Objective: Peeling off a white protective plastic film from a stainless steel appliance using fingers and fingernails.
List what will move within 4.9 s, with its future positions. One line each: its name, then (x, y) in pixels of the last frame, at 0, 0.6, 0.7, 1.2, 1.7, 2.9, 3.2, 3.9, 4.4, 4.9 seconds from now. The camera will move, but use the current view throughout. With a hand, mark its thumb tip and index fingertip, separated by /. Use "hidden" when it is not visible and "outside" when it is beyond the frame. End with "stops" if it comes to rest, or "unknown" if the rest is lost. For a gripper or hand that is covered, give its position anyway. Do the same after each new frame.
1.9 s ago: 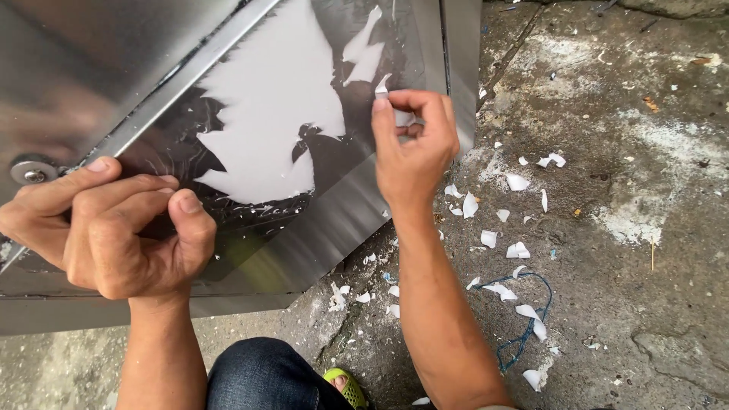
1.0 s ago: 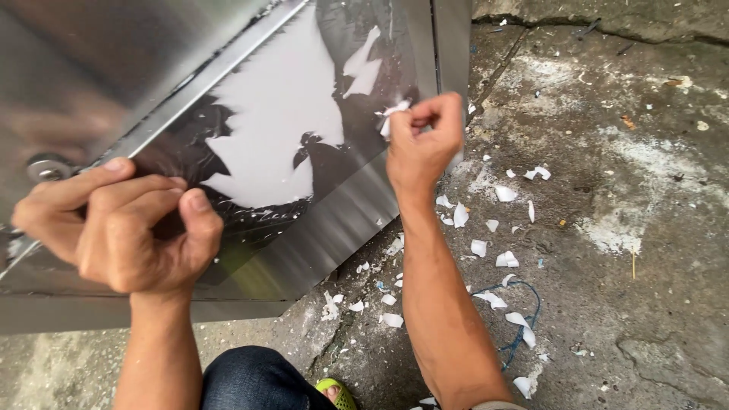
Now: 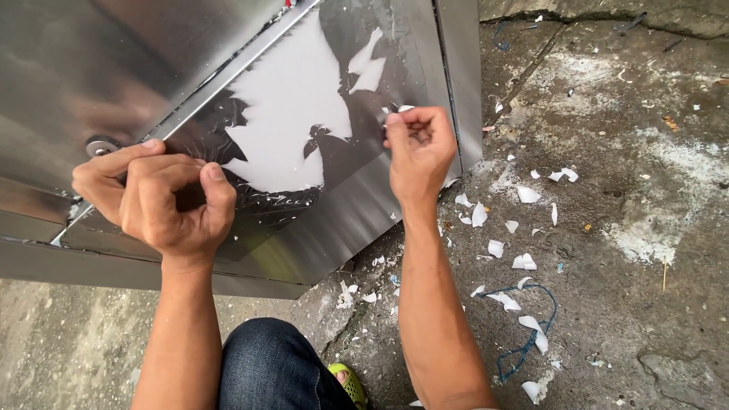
curled white plastic film scrap: (404, 109) (404, 105) (413, 110) (428, 135) hidden hidden (460, 81) (536, 223) (586, 318) hidden
small white plastic film scrap: (364, 82) (364, 82) (364, 82) (364, 82) (364, 82) (364, 82) (364, 82) (364, 82) (363, 88) (377, 93)
left hand: (202, 160)/(203, 175) (200, 156)/(196, 171) (210, 157)/(200, 170) (210, 161)/(200, 166) (397, 103)/(411, 73) (397, 235)/(397, 232) (451, 193)/(455, 128) (694, 407)/(704, 392) outside (378, 408)/(387, 405)
right hand: (389, 119)/(398, 120) (398, 112)/(410, 121) (405, 115)/(415, 122) (448, 132)/(435, 122) (554, 102)/(628, 96) (512, 84)/(508, 78) (468, 122)/(480, 51) (421, 129)/(414, 137) (370, 96)/(381, 105) (402, 102)/(403, 110)

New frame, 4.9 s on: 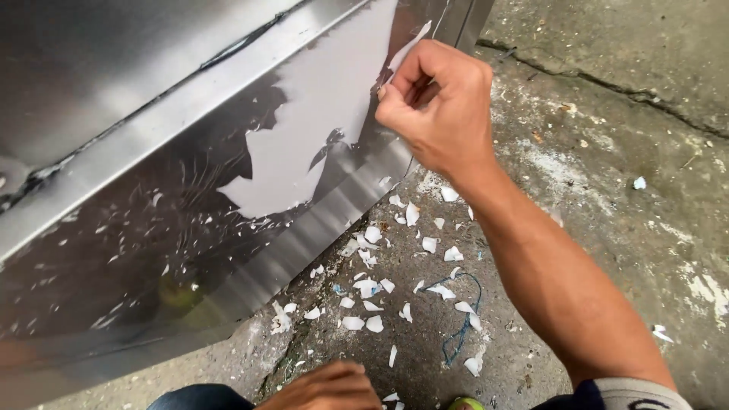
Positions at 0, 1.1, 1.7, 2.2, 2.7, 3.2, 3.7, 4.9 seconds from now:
small white plastic film scrap: (388, 77) (388, 70) (383, 67) (393, 61) (388, 63) (392, 70) (390, 65) (393, 60)
left hand: outside outside outside (354, 409)/outside (352, 408)/outside (363, 403)/(353, 406) (356, 399)/(351, 404) (173, 126)/(137, 154)
right hand: (394, 90)/(402, 99) (395, 80)/(407, 87) (386, 75)/(402, 84) (399, 69)/(410, 80) (387, 72)/(406, 81) (397, 80)/(419, 81) (391, 74)/(409, 80) (388, 73)/(397, 65)

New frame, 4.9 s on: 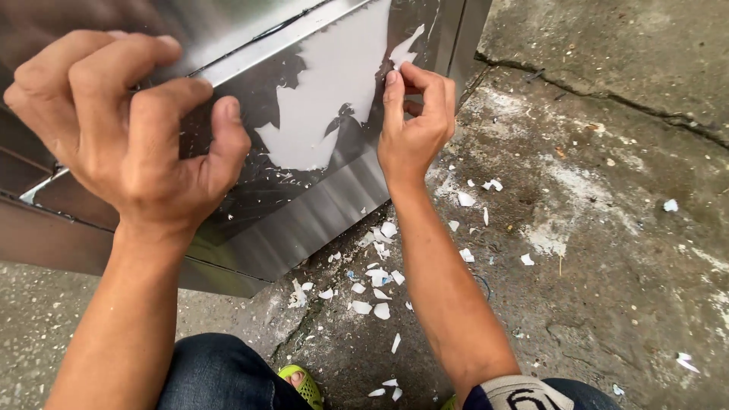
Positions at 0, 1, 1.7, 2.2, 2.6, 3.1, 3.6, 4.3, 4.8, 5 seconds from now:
small white plastic film scrap: (398, 64) (409, 76) (403, 72) (401, 75) (401, 74) (401, 75) (405, 69) (407, 81) (419, 100) (426, 100)
left hand: (228, 78)/(204, 93) (237, 104)/(210, 111) (232, 100)/(207, 109) (235, 97)/(210, 109) (223, 137)/(192, 125) (237, 112)/(214, 118) (237, 99)/(213, 130) (234, 104)/(213, 129) stops
right hand: (393, 73)/(401, 69) (429, 82)/(423, 84) (405, 77)/(406, 83) (408, 73)/(413, 81) (411, 71)/(419, 80) (412, 77)/(420, 87) (410, 71)/(414, 87) (413, 82)/(418, 96) (431, 94)/(417, 87) (412, 88)/(414, 92)

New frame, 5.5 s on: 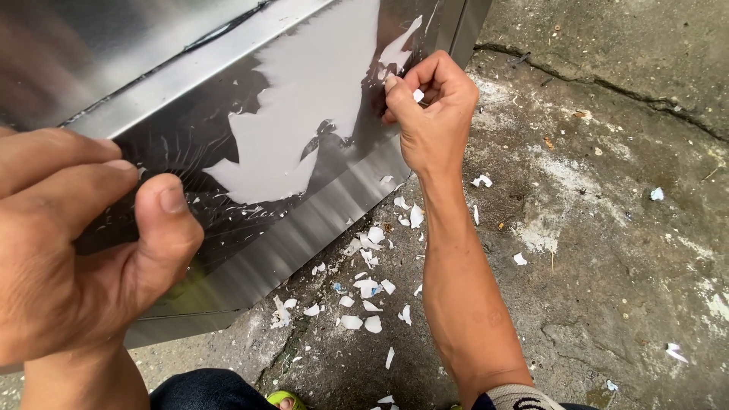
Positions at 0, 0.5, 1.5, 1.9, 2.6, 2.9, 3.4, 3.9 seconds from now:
small white plastic film scrap: (418, 96) (418, 98) (421, 89) (419, 94) (415, 90) (422, 93) (401, 100) (422, 107)
left hand: (167, 165)/(130, 166) (169, 139)/(136, 155) (171, 138)/(138, 164) (148, 163)/(101, 175) (166, 139)/(128, 164) (165, 133)/(127, 154) (152, 152)/(135, 188) (138, 151)/(128, 172)
right hand: (390, 81)/(403, 91) (394, 80)/(406, 92) (394, 74)/(410, 87) (392, 79)/(404, 91) (392, 79)/(400, 91) (395, 80)/(407, 92) (423, 81)/(419, 68) (441, 81)/(432, 92)

